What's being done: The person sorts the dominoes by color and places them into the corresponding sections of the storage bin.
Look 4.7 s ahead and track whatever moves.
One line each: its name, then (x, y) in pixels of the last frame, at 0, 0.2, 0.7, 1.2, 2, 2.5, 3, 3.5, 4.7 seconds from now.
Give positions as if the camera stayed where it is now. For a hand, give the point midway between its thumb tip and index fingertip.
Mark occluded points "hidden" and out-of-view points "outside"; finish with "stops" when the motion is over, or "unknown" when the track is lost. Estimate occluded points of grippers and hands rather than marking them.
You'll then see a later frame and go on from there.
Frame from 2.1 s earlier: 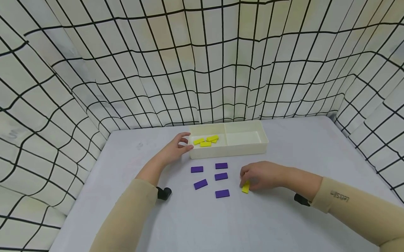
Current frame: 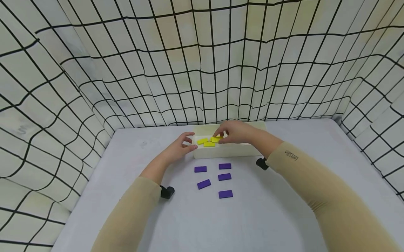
yellow domino: (216, 139) (212, 139) (206, 139) stops
right hand: (208, 141) (204, 140) (198, 140) (196, 141) (195, 140) (199, 141) (210, 146) (220, 156) (216, 168)

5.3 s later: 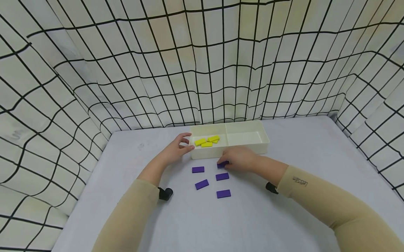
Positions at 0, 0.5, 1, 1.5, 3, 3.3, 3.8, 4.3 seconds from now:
purple domino: (223, 165) (224, 157) (233, 141) (238, 136) stops
right hand: (214, 166) (216, 158) (224, 144) (229, 137) (228, 138) (229, 137) (230, 136) (231, 141)

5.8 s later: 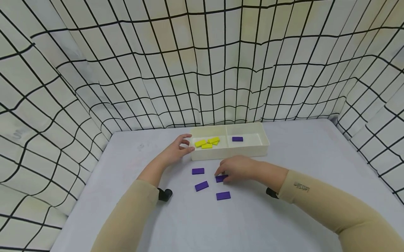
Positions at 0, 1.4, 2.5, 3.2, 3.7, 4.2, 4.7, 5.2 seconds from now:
purple domino: (222, 178) (230, 159) (250, 138) stops
right hand: (212, 180) (220, 161) (239, 139) (240, 139) (240, 139) (238, 136) (236, 139) (230, 153)

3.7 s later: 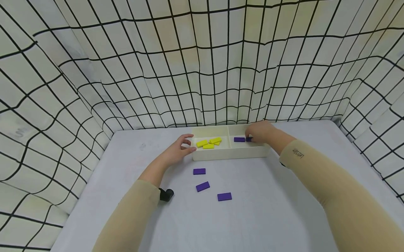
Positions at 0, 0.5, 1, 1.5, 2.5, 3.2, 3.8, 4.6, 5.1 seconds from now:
purple domino: (225, 197) (225, 197) (225, 197) (225, 197) (225, 197) (224, 196) (227, 187) (243, 148) (243, 140)
right hand: (242, 140) (240, 136) (238, 140) (232, 154) (212, 195) (213, 198) (216, 189) (232, 150) (232, 141)

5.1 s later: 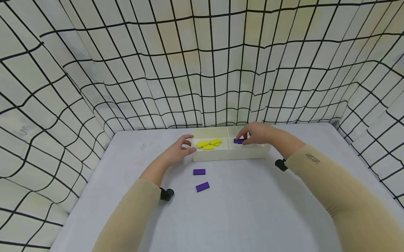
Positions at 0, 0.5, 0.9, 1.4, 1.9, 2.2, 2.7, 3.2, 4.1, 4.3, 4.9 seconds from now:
right hand: (232, 142) (230, 145) (230, 145) (230, 143) (229, 141) (227, 140) (216, 153) (202, 171) (193, 187) stops

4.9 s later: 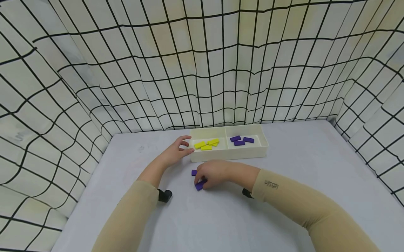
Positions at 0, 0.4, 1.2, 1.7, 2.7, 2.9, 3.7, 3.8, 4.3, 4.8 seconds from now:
purple domino: (201, 184) (205, 175) (243, 141) (239, 138) (236, 140) stops
right hand: (192, 186) (196, 177) (232, 142) (232, 139) (226, 141) (227, 140) (224, 140) (221, 142) (206, 157) (193, 172)

